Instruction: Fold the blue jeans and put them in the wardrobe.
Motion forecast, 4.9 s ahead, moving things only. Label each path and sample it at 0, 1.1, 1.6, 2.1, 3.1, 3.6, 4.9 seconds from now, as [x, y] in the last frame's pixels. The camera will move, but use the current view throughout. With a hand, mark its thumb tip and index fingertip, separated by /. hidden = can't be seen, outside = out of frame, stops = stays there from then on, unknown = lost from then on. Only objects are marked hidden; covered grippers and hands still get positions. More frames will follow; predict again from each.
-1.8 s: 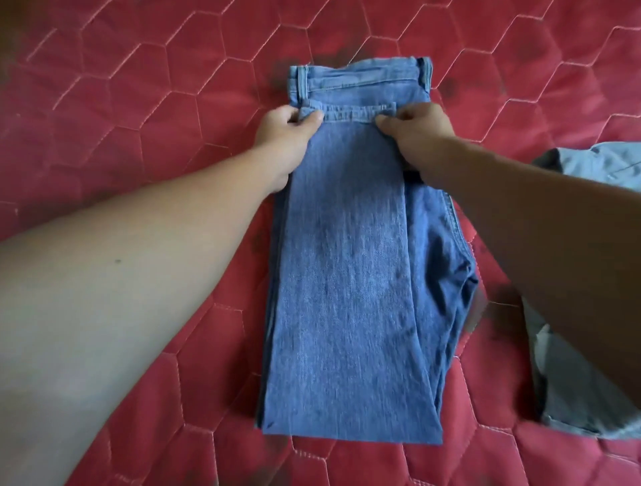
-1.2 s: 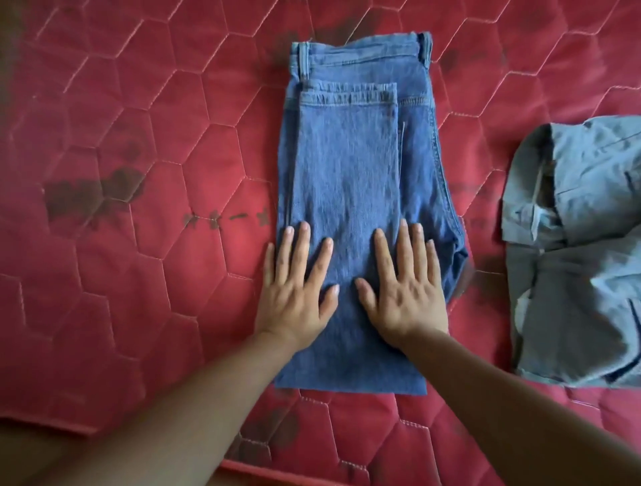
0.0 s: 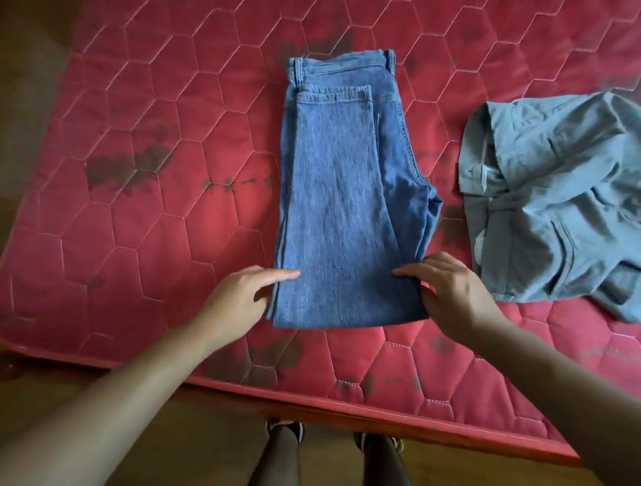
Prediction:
blue jeans: [351, 195] [349, 204] [345, 184] [345, 188] [346, 262] [348, 230] [357, 191]
left hand: [259, 296]/[301, 270] [289, 194]/[289, 188] [309, 151]/[286, 101] [330, 185]/[318, 147] [320, 216]/[310, 193] [307, 195]/[295, 179] [341, 174]/[328, 147]
right hand: [429, 292]/[399, 271] [392, 200]/[394, 198] [383, 158]/[399, 120] [346, 183]/[361, 146] [357, 217]/[370, 189] [386, 193]/[395, 177] [360, 180]/[362, 149]

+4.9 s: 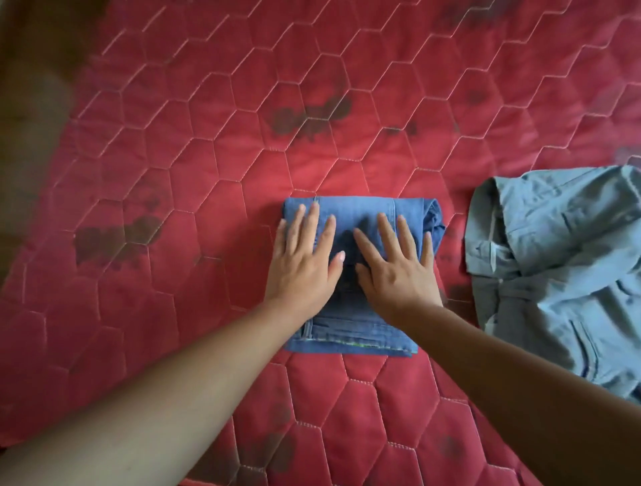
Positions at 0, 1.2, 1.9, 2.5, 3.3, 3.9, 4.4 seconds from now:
blue jeans: [356, 273] [350, 301] hidden hidden hidden hidden hidden
left hand: [337, 255]/[324, 223] [311, 287]/[311, 280] unknown
right hand: [359, 262]/[361, 227] [392, 306]/[392, 273] unknown

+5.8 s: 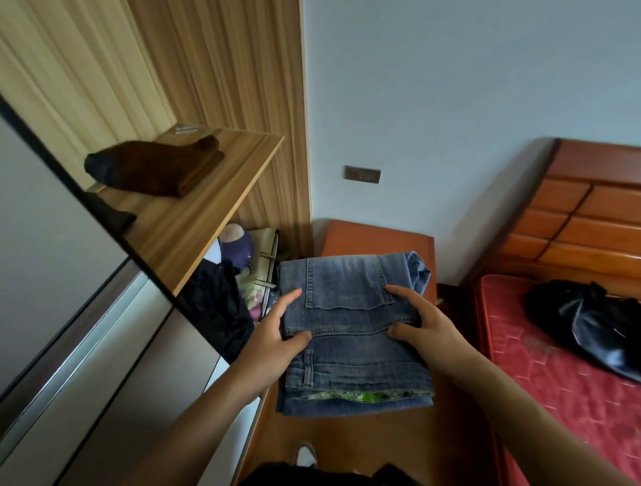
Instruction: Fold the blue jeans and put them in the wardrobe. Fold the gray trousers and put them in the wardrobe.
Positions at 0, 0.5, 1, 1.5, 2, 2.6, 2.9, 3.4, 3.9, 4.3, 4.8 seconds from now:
blue jeans: [354, 331] [341, 236] [286, 221] [226, 216] [159, 209] [72, 226] [77, 232] [82, 243] [69, 245] stops
left hand: [309, 329]/[303, 289] [315, 232]/[301, 209] [267, 219]/[242, 203] [205, 223]/[179, 205] [146, 218]/[118, 206] [59, 232]/[35, 235] [43, 220]/[9, 219] [62, 236]/[29, 235] [106, 242]/[68, 248] [194, 252]/[181, 262] outside
right hand: [391, 329]/[385, 287] [366, 217]/[355, 196] [304, 199]/[288, 182] [240, 190]/[221, 174] [174, 183]/[153, 173] [85, 197]/[77, 193] [66, 207]/[52, 198] [74, 224]/[63, 213] [128, 217]/[106, 213] [195, 222]/[181, 226] [303, 401]/[278, 415]

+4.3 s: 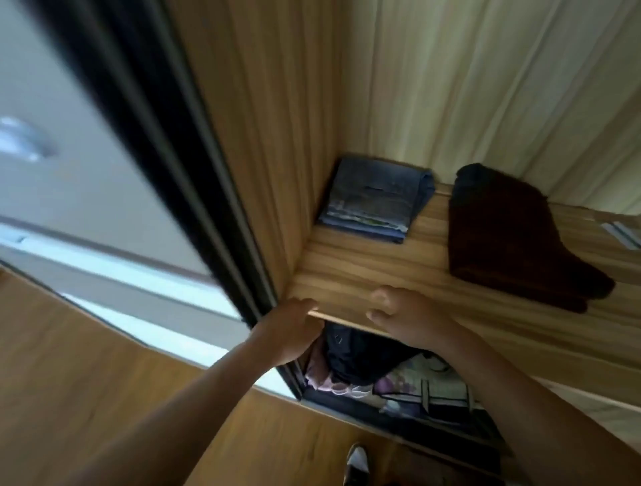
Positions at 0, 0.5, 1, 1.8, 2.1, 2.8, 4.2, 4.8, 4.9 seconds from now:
left hand: [320, 322]/[317, 309] outside outside outside outside outside unknown
right hand: [367, 312]/[369, 294] outside outside outside outside outside unknown

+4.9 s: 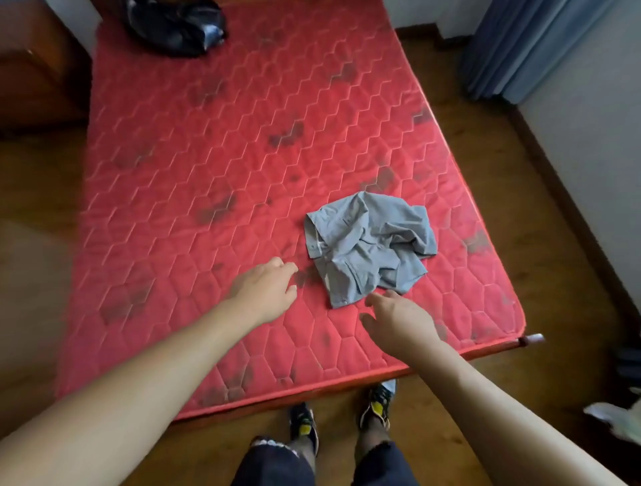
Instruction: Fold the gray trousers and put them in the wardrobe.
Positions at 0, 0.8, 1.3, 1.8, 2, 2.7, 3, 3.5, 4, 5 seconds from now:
gray trousers: [369, 245] [374, 242] [372, 243] [363, 244] [376, 231] [280, 172] [218, 207] [179, 298] [170, 313] [45, 34]
left hand: [295, 285]/[294, 273] [306, 233]/[314, 221] [312, 235]/[318, 230] [290, 222]/[299, 231] [249, 170]/[285, 180] unknown
right hand: [365, 313]/[369, 303] [352, 306]/[348, 299] [379, 301]/[368, 289] [451, 271]/[431, 248] [493, 217]/[479, 199] outside unknown

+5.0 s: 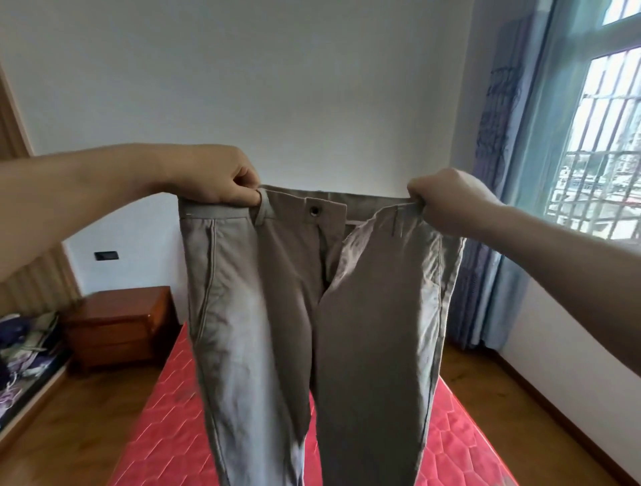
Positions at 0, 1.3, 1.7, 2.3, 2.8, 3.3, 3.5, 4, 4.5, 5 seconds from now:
gray trousers: [319, 346] [314, 346] [321, 324] [313, 311] [300, 316] [314, 330] [330, 326] [334, 323] [303, 308] [291, 299]
left hand: [257, 200]/[237, 204] [250, 246]/[295, 244] [299, 249]/[321, 233] [320, 254]/[336, 203] [288, 224]/[316, 209] [249, 238]/[260, 241] [259, 243]/[259, 241] [283, 236]/[294, 203] [310, 215]/[308, 206] [294, 185]/[302, 183]
right hand: [433, 204]/[425, 205] [384, 229]/[345, 237] [356, 245]/[347, 253] [350, 226]/[326, 219] [358, 256]/[358, 250] [339, 249]/[364, 241] [348, 226]/[362, 222] [368, 222]/[365, 195] [338, 223]/[348, 182] [331, 314]/[329, 298]

